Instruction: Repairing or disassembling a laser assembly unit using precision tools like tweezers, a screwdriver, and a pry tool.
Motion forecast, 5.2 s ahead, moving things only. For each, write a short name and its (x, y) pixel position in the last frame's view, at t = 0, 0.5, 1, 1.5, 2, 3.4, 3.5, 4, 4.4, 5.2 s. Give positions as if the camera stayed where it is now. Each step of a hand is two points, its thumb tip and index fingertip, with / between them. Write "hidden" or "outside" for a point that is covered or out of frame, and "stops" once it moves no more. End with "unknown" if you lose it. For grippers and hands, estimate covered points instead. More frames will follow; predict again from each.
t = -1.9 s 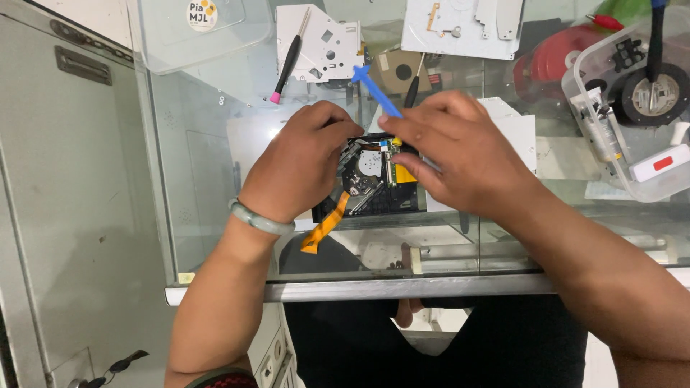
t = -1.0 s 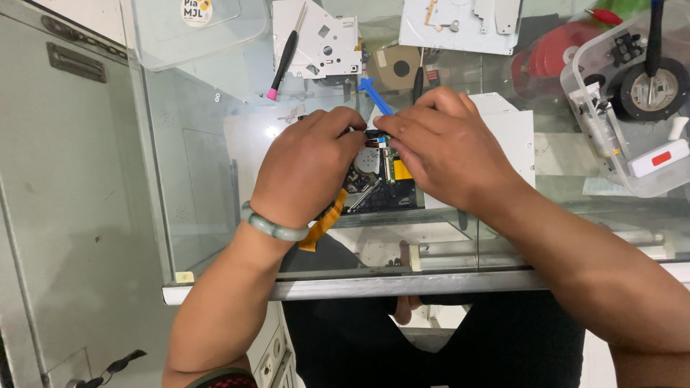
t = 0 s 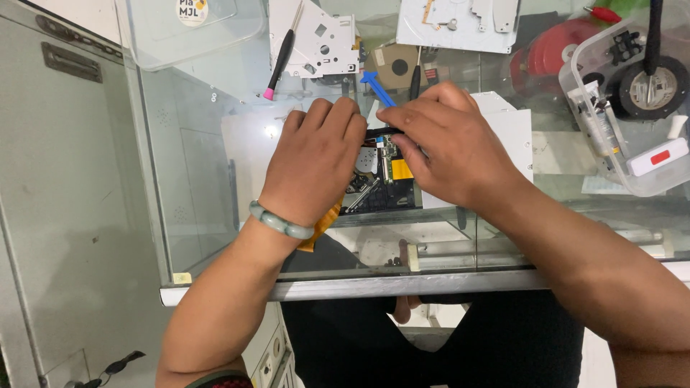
blue plastic pry tool: (383, 95) (383, 94) (387, 93) (383, 97) (383, 98) (350, 105) (345, 107) (355, 103) (372, 99) (393, 93)
left hand: (344, 131)/(348, 139) (338, 135)/(350, 136) (328, 165)/(325, 141) (331, 166)/(315, 150) (321, 149)/(320, 148) (321, 157)/(327, 152) (319, 156)/(327, 154) (341, 138)/(336, 142) (317, 128)/(339, 106) (375, 142)/(371, 146)
right hand: (396, 139)/(380, 116) (398, 136)/(381, 114) (403, 127)/(386, 113) (403, 129)/(381, 117) (405, 130)/(384, 120) (372, 137)/(354, 129) (374, 137)/(352, 131) (361, 132)/(353, 118) (382, 137)/(373, 128) (409, 131)/(393, 119)

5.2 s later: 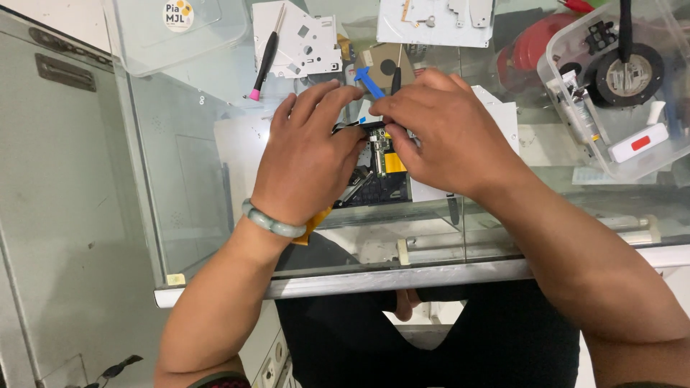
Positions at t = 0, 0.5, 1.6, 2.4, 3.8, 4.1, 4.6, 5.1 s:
left hand: (359, 138)/(356, 143) (360, 138)/(348, 139) (343, 128)/(338, 131) (337, 135)/(342, 139) (309, 130)/(313, 116) (358, 178)/(359, 146) (356, 169)/(349, 149) (352, 166)/(350, 142)
right hand: (392, 126)/(375, 114) (390, 136)/(375, 117) (384, 141)/(375, 109) (388, 136)/(369, 110) (394, 145)/(379, 112) stops

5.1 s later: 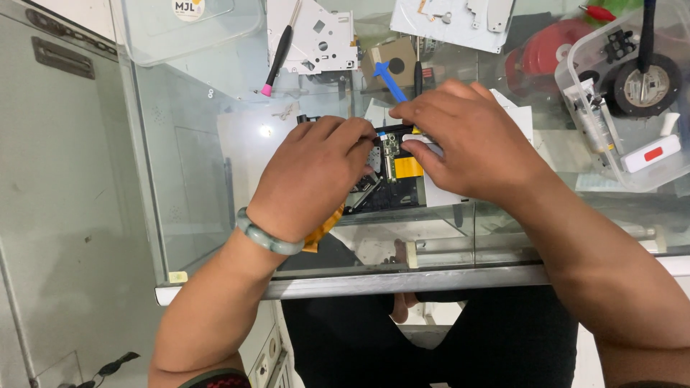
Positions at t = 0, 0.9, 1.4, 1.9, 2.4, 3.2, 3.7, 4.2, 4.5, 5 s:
blue plastic pry tool: (394, 86) (468, 38) (451, 51) (460, 47) stops
black screwdriver with yellow cap: (418, 82) (418, 82) (418, 82) (418, 82) (469, 127) (494, 103) (446, 125) (445, 144) (483, 119) (499, 116)
left hand: (363, 166)/(362, 142) (301, 116)/(330, 100) (307, 118)/(338, 127) (325, 137)/(351, 142) (354, 138)/(366, 138) (289, 105)/(330, 91) (262, 104)/(303, 80) (103, 59)/(126, 32) (88, 66)/(63, 24) (154, 50)/(166, 34)
right hand: (408, 146)/(392, 114) (497, 55)/(491, 40) (467, 91)/(477, 80) (454, 126)/(410, 111) (448, 131)/(483, 139) (472, 104)/(466, 93) (432, 130)/(428, 118) (428, 158)/(430, 142) (460, 123)/(470, 106) (485, 118)/(484, 103)

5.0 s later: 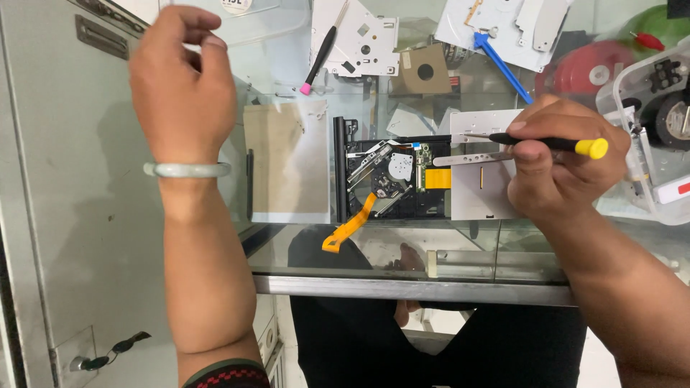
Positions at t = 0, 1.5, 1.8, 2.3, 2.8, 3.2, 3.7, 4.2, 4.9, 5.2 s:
black screwdriver with yellow cap: (541, 142) (524, 140) (519, 141) (518, 142) (509, 148) (505, 150) (506, 150) (504, 150) (504, 152) (496, 156)
tiny screw: hidden (319, 95) (316, 97) hidden hidden hidden hidden hidden (344, 99) hidden
left hand: (204, 46)/(217, 30) (315, 94)/(312, 82) (314, 94)/(313, 81) (221, 62)/(214, 46) (230, 81)/(215, 60) (241, 89)/(216, 62) (233, 79)/(217, 51) (279, 55)/(265, 45) (339, 93)/(342, 82) (233, 66)/(223, 50)
right hand: (526, 143)/(524, 127) (503, 140)/(503, 123) (501, 142)/(499, 125) (497, 145)/(497, 125) (487, 152)/(488, 131) (483, 154)/(484, 133) (485, 154)/(485, 133) (484, 154)/(485, 133) (483, 155)/(483, 136) (478, 163)/(475, 139)

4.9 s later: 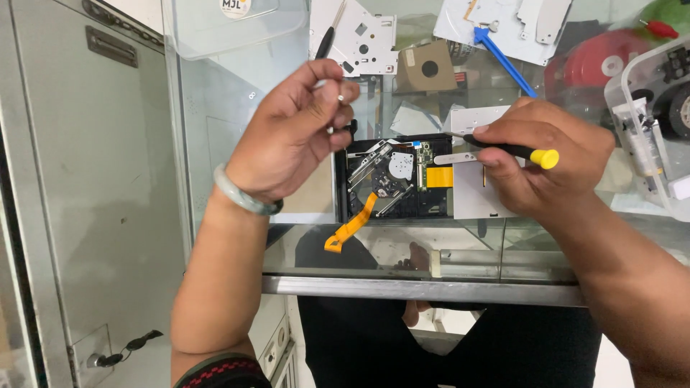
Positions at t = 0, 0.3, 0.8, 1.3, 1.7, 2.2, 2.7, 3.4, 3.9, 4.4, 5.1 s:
black screwdriver with yellow cap: (505, 148) (496, 152) (475, 161) (472, 162) (457, 147) (441, 152) (434, 163) (413, 181) (418, 171) (418, 193) (424, 167)
optical drive laser assembly with orange ribbon cable: (397, 177) (397, 177) (397, 177) (397, 177) (397, 177) (404, 179) (389, 182) (388, 181) (385, 184) stops
left hand: (336, 93)/(339, 82) (235, 69)/(224, 54) (243, 84)/(226, 66) (190, 42)/(193, 31) (306, 73)/(316, 69) (396, 135)/(406, 129) (397, 156)/(414, 159) (393, 160)/(415, 167) (420, 183)/(432, 178) (414, 188)/(413, 191) (429, 187)/(408, 172)
right hand: (483, 152)/(483, 132) (478, 160)/(475, 135) (457, 166)/(454, 150) (459, 169)/(451, 148) (446, 154)/(480, 111) (439, 161)/(437, 130) (430, 168)/(434, 137) (407, 184)/(403, 168) (412, 165)/(405, 148) (402, 200)/(399, 174) (407, 176)/(423, 147)

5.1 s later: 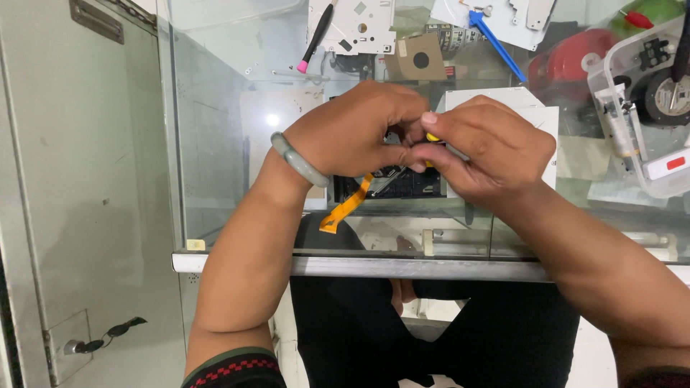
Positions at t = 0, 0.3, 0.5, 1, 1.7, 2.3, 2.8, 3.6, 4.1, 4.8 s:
black screwdriver with yellow cap: (429, 140) (425, 153) (423, 157) (435, 143) (432, 149) (429, 154) (444, 139) (494, 89) (478, 95) (473, 102)
optical drive laser assembly with orange ribbon cable: (388, 160) (391, 159) (390, 158) (393, 160) (388, 162) (395, 160) (393, 157) (395, 168) (406, 158) (407, 152)
left hand: (431, 163)/(411, 148) (426, 163)/(437, 167) (419, 163)/(425, 168) (431, 157)/(432, 161) (421, 157)/(414, 169) (401, 121)/(401, 94) (395, 142)/(391, 122) (393, 158)/(386, 128) (403, 141)/(401, 115) (395, 129)/(397, 115)
right hand: (411, 150)/(429, 118) (417, 149)/(418, 137) (434, 139)/(414, 145) (407, 146)/(429, 121) (395, 157)/(395, 149) (450, 148)/(430, 146) (474, 117)/(465, 113) (540, 85)/(541, 77) (515, 103)/(524, 95) (513, 103)/(518, 82)

